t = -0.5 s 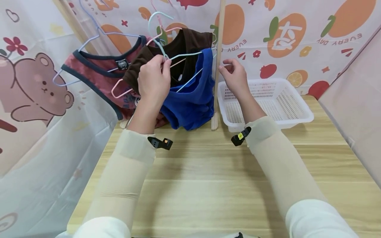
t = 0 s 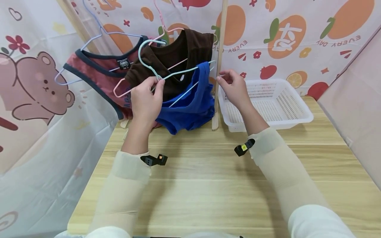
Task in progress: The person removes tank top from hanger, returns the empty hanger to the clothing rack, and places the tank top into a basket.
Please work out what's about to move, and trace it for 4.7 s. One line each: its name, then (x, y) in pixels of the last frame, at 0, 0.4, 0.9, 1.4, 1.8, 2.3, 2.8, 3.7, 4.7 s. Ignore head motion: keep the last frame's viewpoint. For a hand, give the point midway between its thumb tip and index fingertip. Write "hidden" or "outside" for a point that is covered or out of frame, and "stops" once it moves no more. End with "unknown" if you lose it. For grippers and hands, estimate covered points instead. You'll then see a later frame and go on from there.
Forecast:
blue tank top: (189, 109) (190, 114) (197, 117) (200, 122) (199, 123) (202, 123) (204, 122) (202, 128) (207, 133)
mint green hanger: (168, 89) (170, 104) (181, 117) (184, 122) (182, 122) (178, 120) (179, 118) (188, 116) (205, 113)
left hand: (151, 79) (155, 97) (170, 110) (174, 113) (171, 113) (162, 117) (158, 115) (167, 112) (185, 111)
right hand: (208, 74) (211, 88) (213, 109) (214, 121) (215, 122) (232, 114) (245, 111) (218, 124) (183, 137)

